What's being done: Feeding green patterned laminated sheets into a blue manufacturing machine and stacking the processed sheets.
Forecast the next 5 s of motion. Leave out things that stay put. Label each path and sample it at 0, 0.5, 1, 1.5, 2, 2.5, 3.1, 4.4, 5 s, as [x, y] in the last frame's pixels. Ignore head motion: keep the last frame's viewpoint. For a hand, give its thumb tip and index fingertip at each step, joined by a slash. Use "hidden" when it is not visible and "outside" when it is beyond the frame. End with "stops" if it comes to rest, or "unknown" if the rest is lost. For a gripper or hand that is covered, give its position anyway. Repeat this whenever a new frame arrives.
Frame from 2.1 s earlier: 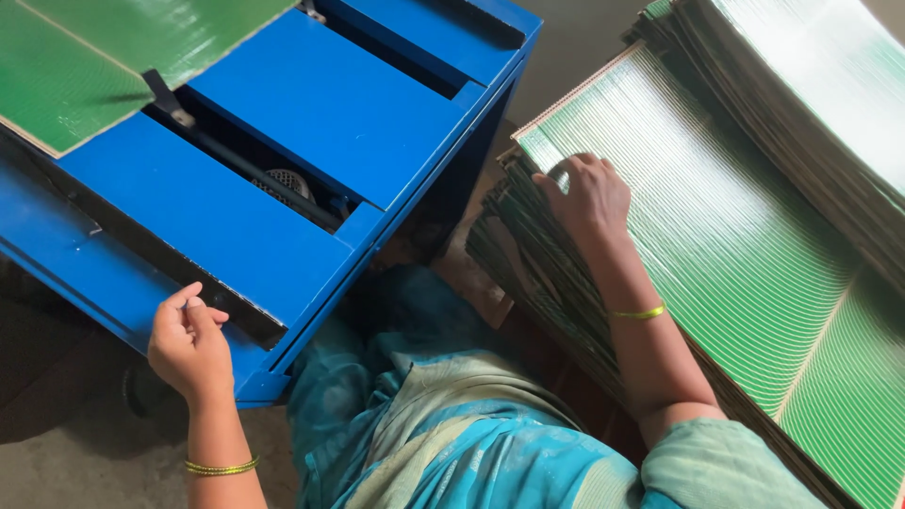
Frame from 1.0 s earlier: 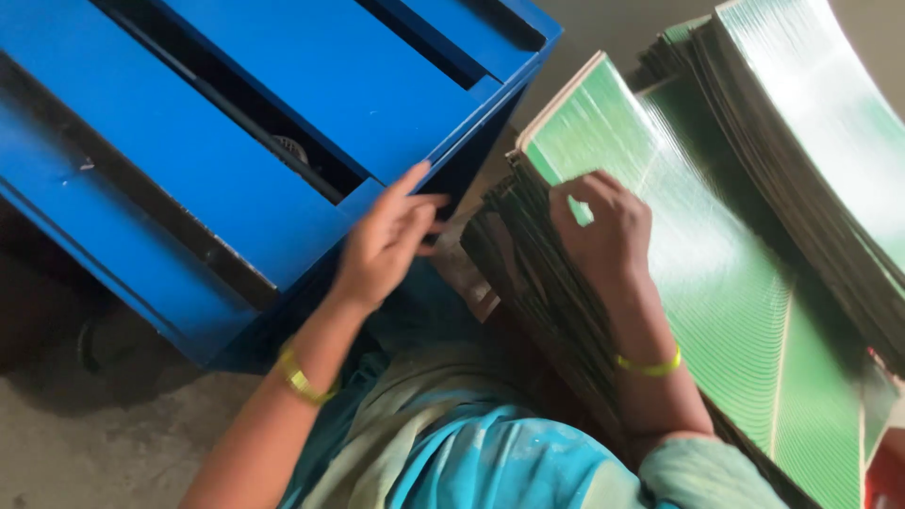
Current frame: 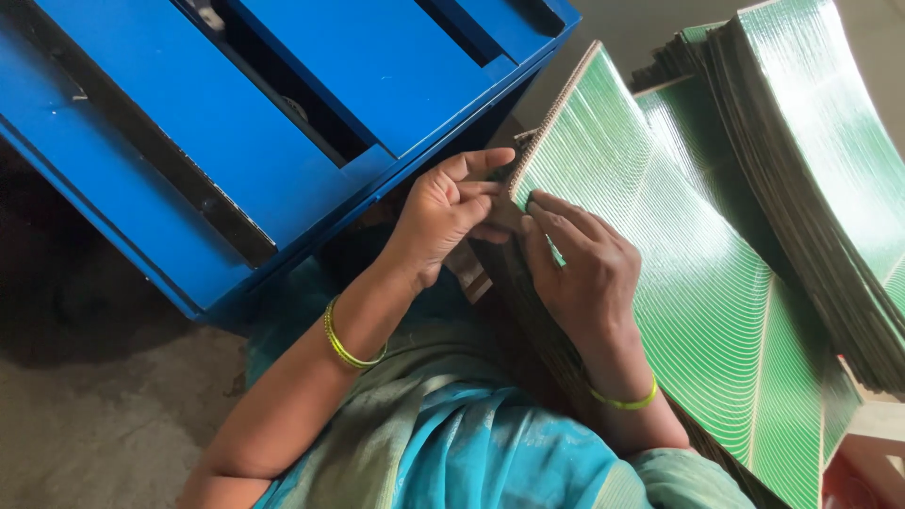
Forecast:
green leaf-patterned laminated sheet: [679, 283] [602, 238] [222, 56] [311, 21] outside stops
green leaf-patterned laminated sheet with brown back: hidden [630, 232] [630, 232] [630, 232] [630, 232] [565, 255] [449, 89] [591, 83] outside
left hand: [494, 195]/[512, 157] [420, 203]/[443, 194] outside [198, 87]/[126, 36] [396, 180]/[371, 129] [419, 224]/[419, 217] [193, 271]/[203, 260] [154, 209]/[157, 221] [157, 188]/[161, 221]
right hand: [526, 222]/[531, 211] [442, 250]/[433, 232] [324, 201]/[256, 133] [383, 87]/[352, 45] [428, 79]/[408, 34] [545, 215]/[568, 140] [616, 220]/[706, 187] [687, 206]/[716, 196] [659, 78]/[673, 71]

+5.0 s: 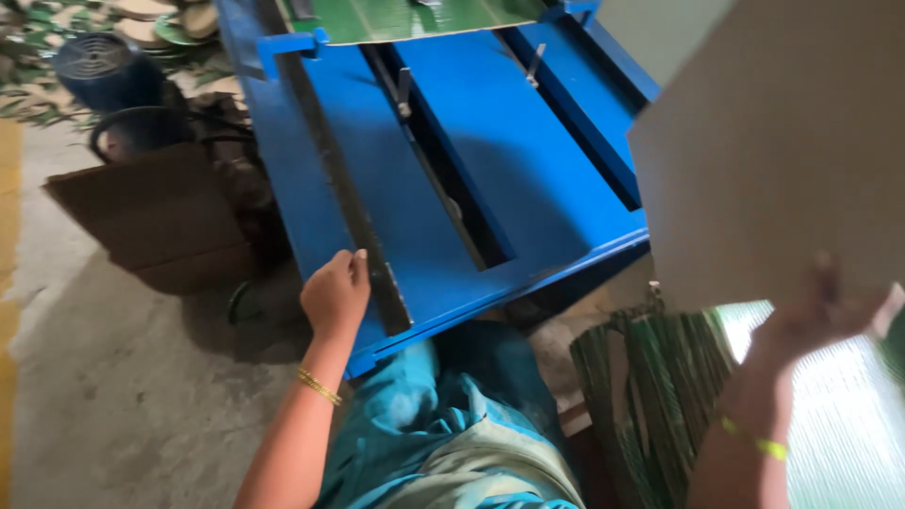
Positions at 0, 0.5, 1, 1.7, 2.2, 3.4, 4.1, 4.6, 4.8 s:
green leaf-patterned laminated sheet with brown back: [785, 163] [501, 55] [496, 124] [412, 14] stops
green leaf-patterned laminated sheet: [841, 417] [841, 417] [841, 417] [841, 417] outside [568, 393] [549, 283] [566, 279] [591, 271]
left hand: [360, 251]/[352, 275] [363, 252]/[352, 278] [362, 249]/[349, 277] [336, 253]/[337, 268] [343, 257]/[345, 269] [375, 384]/[390, 324] [368, 246]/[368, 252] [374, 243]/[368, 261] [376, 249]/[370, 262]
right hand: [823, 257]/[840, 254] [641, 114]/[621, 91] [565, 172]/[542, 146] [589, 255]/[584, 234] [714, 349]/[745, 341] [605, 433]/[586, 377] [678, 355]/[672, 321] [665, 343]/[645, 318] [665, 344]/[642, 316]

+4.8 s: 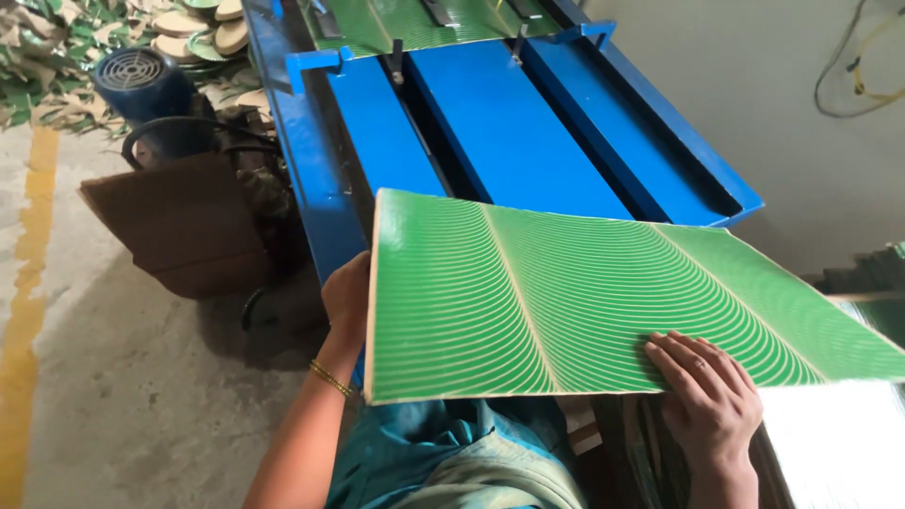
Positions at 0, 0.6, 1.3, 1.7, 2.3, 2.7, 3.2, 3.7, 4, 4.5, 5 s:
green leaf-patterned laminated sheet: [601, 300] [747, 212] [734, 112] [570, 127] [431, 29] stops
green leaf-patterned laminated sheet: [841, 445] [841, 445] [841, 445] [841, 445] [841, 445] outside [851, 481] [632, 355] [590, 335] [604, 299] [601, 298]
left hand: [384, 260]/[379, 273] [366, 256]/[361, 267] [359, 273]/[352, 272] [363, 260]/[347, 289] [368, 259]/[356, 279] [354, 263]/[354, 278] [390, 249]/[386, 265] [403, 315]/[416, 280] [368, 313]/[384, 280] [388, 277]/[382, 291] [381, 290]/[381, 287]
right hand: [678, 368]/[654, 339] [674, 336]/[662, 318] [622, 207]/[603, 191] [555, 208]/[530, 183] [563, 270]/[549, 234] [720, 375]/[781, 361] [653, 382]/[665, 358] [516, 433]/[485, 385] [635, 402]/[618, 363] [688, 366]/[668, 342] [679, 354]/[663, 334]

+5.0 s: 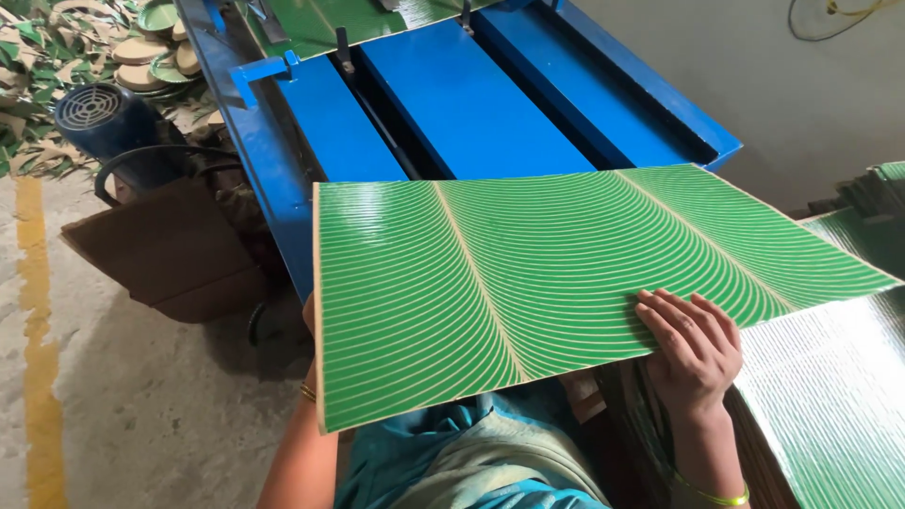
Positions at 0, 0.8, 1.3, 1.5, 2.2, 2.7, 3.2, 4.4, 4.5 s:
green leaf-patterned laminated sheet: [566, 276] [505, 261] [463, 160] [457, 134] [365, 30] stops
green leaf-patterned laminated sheet: [834, 389] [834, 389] [834, 389] [834, 389] [834, 389] outside [813, 416] [442, 351] [423, 345]
left hand: [364, 291]/[364, 289] [358, 290]/[359, 293] [349, 283]/[348, 293] [345, 279]/[341, 299] [347, 271]/[342, 286] [344, 269]/[351, 284] [363, 269]/[373, 269] [365, 267]/[357, 275] [367, 267]/[361, 272]
right hand: [656, 321]/[640, 303] [666, 302]/[658, 285] [605, 145]/[592, 134] [557, 144]/[543, 131] [558, 249]/[548, 220] [710, 368]/[757, 337] [585, 361]/[581, 320] [626, 335]/[610, 309] [623, 336]/[610, 309]

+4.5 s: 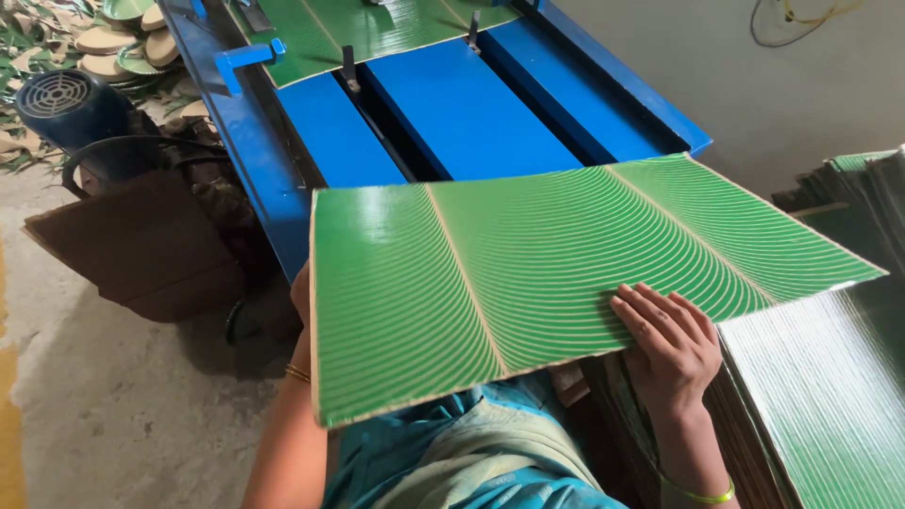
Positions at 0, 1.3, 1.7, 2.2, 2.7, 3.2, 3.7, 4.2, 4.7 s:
green leaf-patterned laminated sheet: hidden [487, 241] [508, 230] [489, 109] [473, 100] [309, 43] stops
green leaf-patterned laminated sheet: [827, 389] [827, 389] [827, 389] [827, 389] [827, 389] [827, 389] [827, 389] [803, 433] [743, 396]
left hand: [365, 256]/[358, 261] [349, 278]/[357, 277] [346, 274]/[358, 273] [351, 259]/[348, 267] [349, 256]/[344, 271] [351, 254]/[345, 269] [351, 251]/[348, 273] [356, 255]/[346, 277] [353, 256]/[344, 280]
right hand: [626, 319]/[613, 294] [623, 312]/[610, 289] [635, 303]/[622, 281] [595, 159]/[572, 147] [539, 171]/[518, 151] [558, 229]/[541, 204] [729, 356]/[804, 330] [714, 367]/[720, 364] [629, 360]/[650, 307]

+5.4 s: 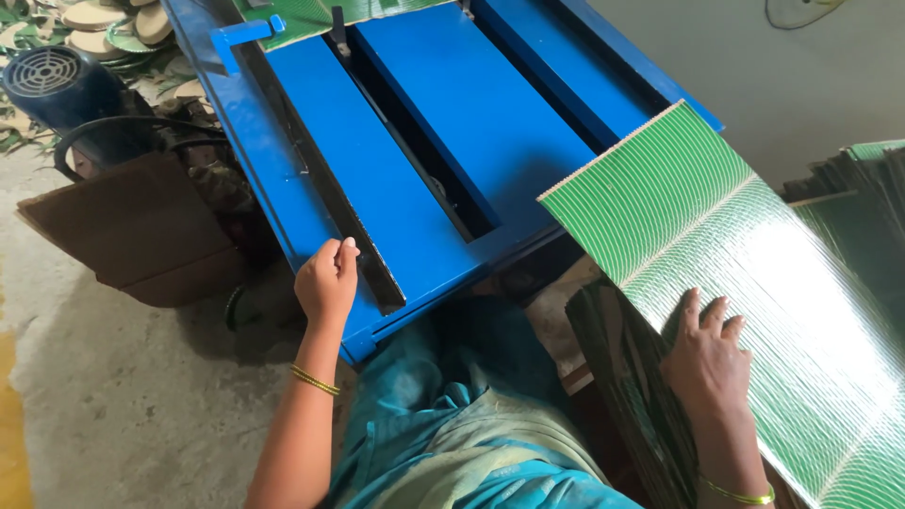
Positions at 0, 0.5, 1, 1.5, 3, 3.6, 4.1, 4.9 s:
green leaf-patterned laminated sheet: [752, 304] [751, 303] [654, 200] [525, 134] [462, 75] stops
green leaf-patterned laminated sheet: [855, 247] [855, 247] [855, 247] [855, 247] [855, 247] [812, 334] [794, 342] [777, 339]
right hand: [681, 356]/[699, 287] [695, 352]/[695, 288] [783, 271]/[758, 260] [627, 192]/[606, 179] [556, 225]/[544, 199] [746, 315]/[796, 309] [706, 311]/[750, 292] [700, 349]/[714, 309]

